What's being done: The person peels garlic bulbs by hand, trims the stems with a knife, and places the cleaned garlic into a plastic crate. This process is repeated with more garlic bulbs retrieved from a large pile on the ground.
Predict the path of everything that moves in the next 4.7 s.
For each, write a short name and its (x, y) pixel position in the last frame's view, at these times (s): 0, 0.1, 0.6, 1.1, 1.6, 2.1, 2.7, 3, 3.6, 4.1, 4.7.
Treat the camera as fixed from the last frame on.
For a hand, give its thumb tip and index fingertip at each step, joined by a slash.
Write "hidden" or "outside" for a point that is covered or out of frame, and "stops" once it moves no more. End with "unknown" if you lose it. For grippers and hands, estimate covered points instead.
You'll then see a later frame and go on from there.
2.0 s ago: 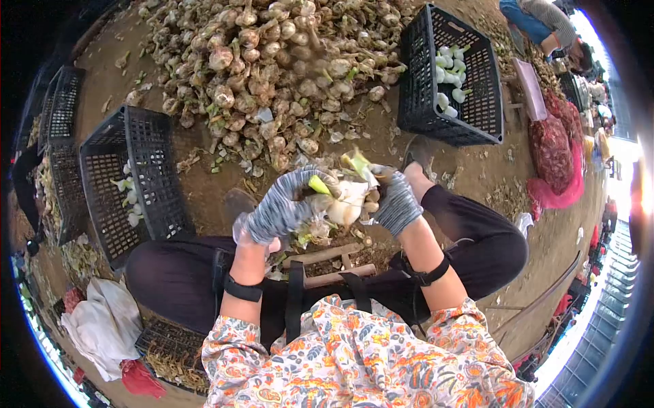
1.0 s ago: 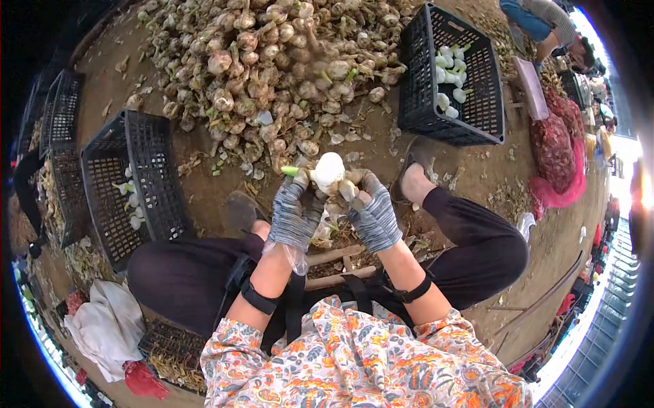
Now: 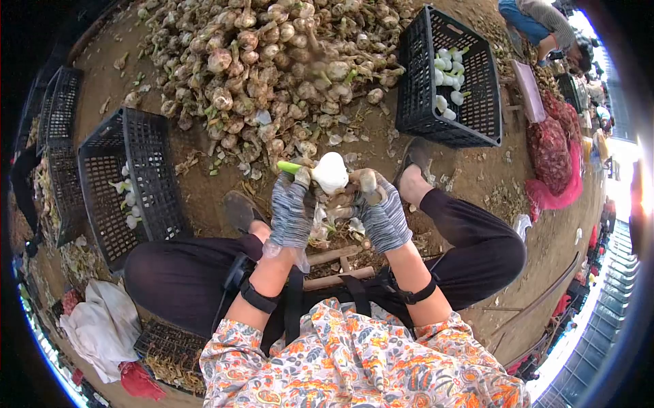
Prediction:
large garlic bulb with green stem: (329, 172) (329, 171) (327, 171) (335, 173) (336, 176) (338, 186) (337, 184) (333, 184) (334, 204) (330, 209) (328, 200)
left hand: (303, 169)/(305, 166) (306, 171)/(307, 166) (301, 173)/(302, 168) (314, 173)/(311, 164) (309, 170)/(309, 167) (322, 172)/(316, 169) (325, 174)/(318, 169) (305, 167)/(309, 167) (325, 177)/(319, 182) (324, 183)/(315, 184) (331, 189)/(321, 188)
right hand: (363, 176)/(350, 178) (347, 182)/(349, 177) (360, 185)/(360, 174) (354, 193)/(352, 180) (346, 182)/(351, 170) (354, 184)/(348, 176) (356, 190)/(353, 178) (373, 181)/(371, 173) (356, 184)/(335, 193) (349, 202)/(343, 196) (345, 204)/(346, 194)

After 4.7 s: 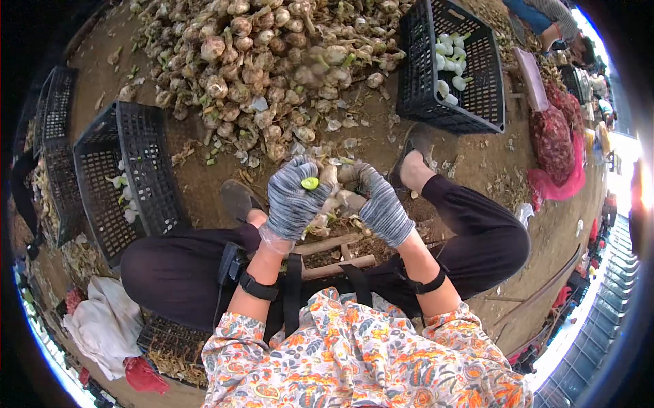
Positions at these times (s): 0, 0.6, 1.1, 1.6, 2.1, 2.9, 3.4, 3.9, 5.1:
large garlic bulb with green stem: (327, 187) (317, 190) (485, 74) (459, 82) stops
small garlic bulb with thin stem: (324, 105) (324, 105) (324, 105) (319, 112) (335, 151) (339, 164) (339, 172) (324, 174) (342, 178)
left hand: (328, 175)/(318, 174) (304, 158)/(307, 164) (333, 194)/(321, 177) (305, 163)/(292, 139) (340, 169)/(329, 139) (335, 169)/(338, 151) (320, 165)/(342, 161) (337, 173)/(318, 148) (351, 186)/(342, 162)
right hand: (344, 191)/(345, 180) (327, 193)/(323, 174) (418, 92)/(404, 89) (334, 107)/(338, 103) (352, 145)/(346, 142) (358, 162)/(358, 152) (358, 172)/(358, 160) (343, 177)/(341, 168) (372, 172)/(366, 163)

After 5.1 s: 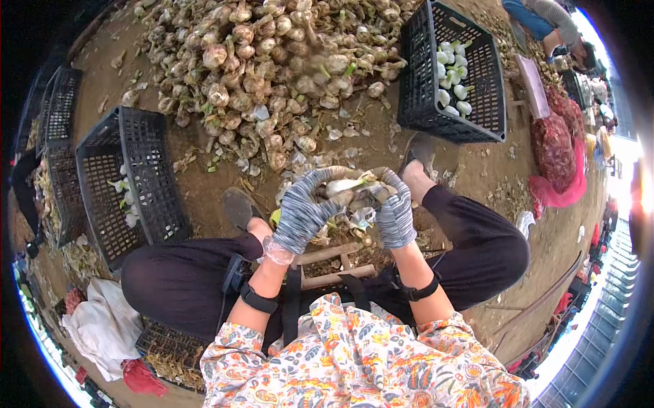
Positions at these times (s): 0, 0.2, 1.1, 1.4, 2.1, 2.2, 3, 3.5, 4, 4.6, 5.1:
small garlic bulb with thin stem: (340, 191) (340, 193) (340, 188) (322, 172) (319, 174) (316, 177) (300, 190) (312, 192) (261, 184) hidden hidden
garlic bulb with thick green stem: (306, 144) (306, 144) (306, 144) (306, 144) (306, 144) (306, 144) (306, 144) (306, 144) (306, 144) (308, 141) (299, 173)
left hand: (350, 198)/(341, 174) (346, 198)/(342, 179) (327, 182)/(333, 174) (307, 173)/(316, 164) (303, 176)/(301, 173) (297, 176)/(296, 171) (296, 183)/(295, 185) (310, 190)/(306, 190) (241, 182)/(255, 179) (186, 175)/(190, 170) (308, 195)/(291, 152)
right hand: (371, 184)/(366, 175) (386, 170)/(377, 170) (375, 178)/(374, 173) (367, 212)/(361, 196) (373, 176)/(370, 164) (359, 180)/(358, 167) (308, 199)/(317, 172) (327, 196)/(328, 185) (325, 177)/(332, 170) (315, 137)/(324, 136) (324, 167)/(329, 160)

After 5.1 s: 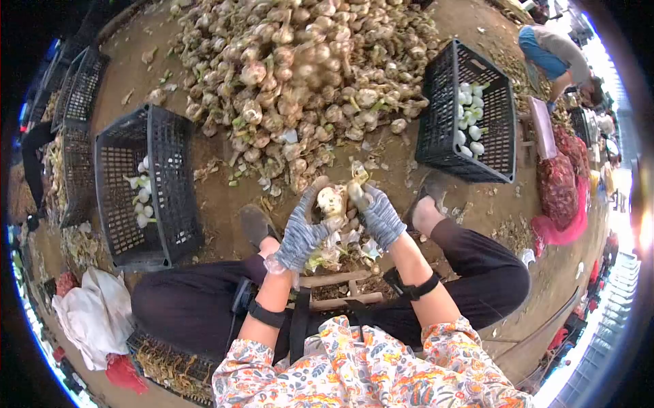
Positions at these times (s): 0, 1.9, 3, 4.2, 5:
garlic bulb with thick green stem: (330, 201) (356, 235) (346, 235) (359, 227) (344, 220)
left hand: (342, 222)/(327, 181) (337, 225)/(349, 209) (333, 212)/(345, 196) (355, 235)/(356, 217) (322, 210)/(324, 201)
right hand: (351, 197)/(354, 191) (363, 235)/(355, 232) (347, 235)/(354, 221) (373, 240)/(366, 221) (365, 270)/(365, 246)

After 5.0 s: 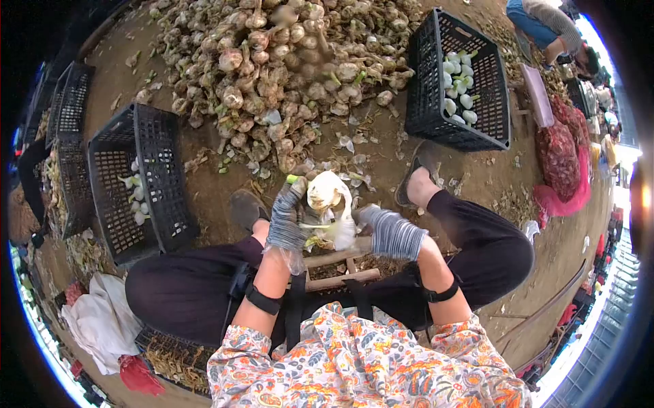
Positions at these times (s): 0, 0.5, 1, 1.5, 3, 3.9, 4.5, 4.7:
garlic bulb with thick green stem: (324, 191) (322, 177) (322, 186) (328, 189) (339, 202) (355, 170) hidden hidden
garlic bulb with brownish skin: (287, 163) (287, 163) (287, 163) (287, 163) (287, 163) (287, 163) (296, 146) (332, 146)
left hand: (301, 183)/(304, 174) (295, 180)/(306, 174) (304, 179)/(313, 177) (307, 184)/(300, 188) (321, 184)/(313, 183) (315, 178)/(313, 178) (292, 155)/(285, 147) (314, 144)/(308, 136)
right hand: (352, 243)/(352, 219) (339, 233)/(331, 221) (378, 199)/(369, 189) (339, 204)/(341, 187) (364, 197)/(365, 189) (358, 157)/(354, 163) (390, 111)/(382, 111) (344, 151)/(340, 130)

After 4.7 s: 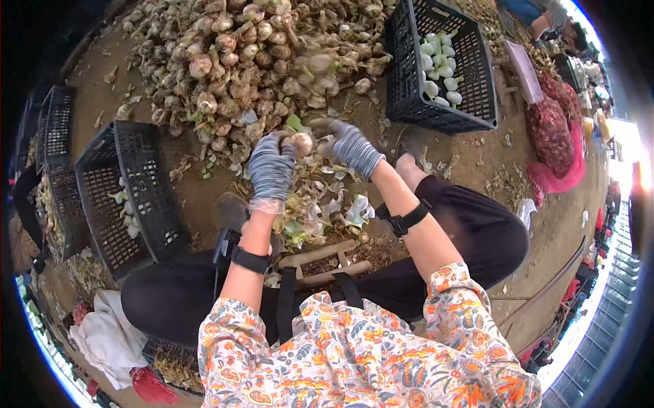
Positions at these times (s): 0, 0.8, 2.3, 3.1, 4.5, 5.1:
garlic bulb with brownish skin: (299, 144) outside (271, 173) (269, 175) hidden hidden
dirty unpeeled garlic bulb: hidden hidden hidden hidden (261, 104) (256, 170)
left hand: (286, 142)/(280, 134) (358, 347)/(336, 240) (266, 165)/(276, 154) (271, 172)/(274, 158) (220, 159)/(213, 150) (271, 193)/(236, 155)
right hand: (317, 146)/(312, 125) (349, 280)/(352, 246) (302, 171)/(298, 160) (333, 134)/(328, 139) (261, 107)/(260, 99) (270, 155)/(269, 149)

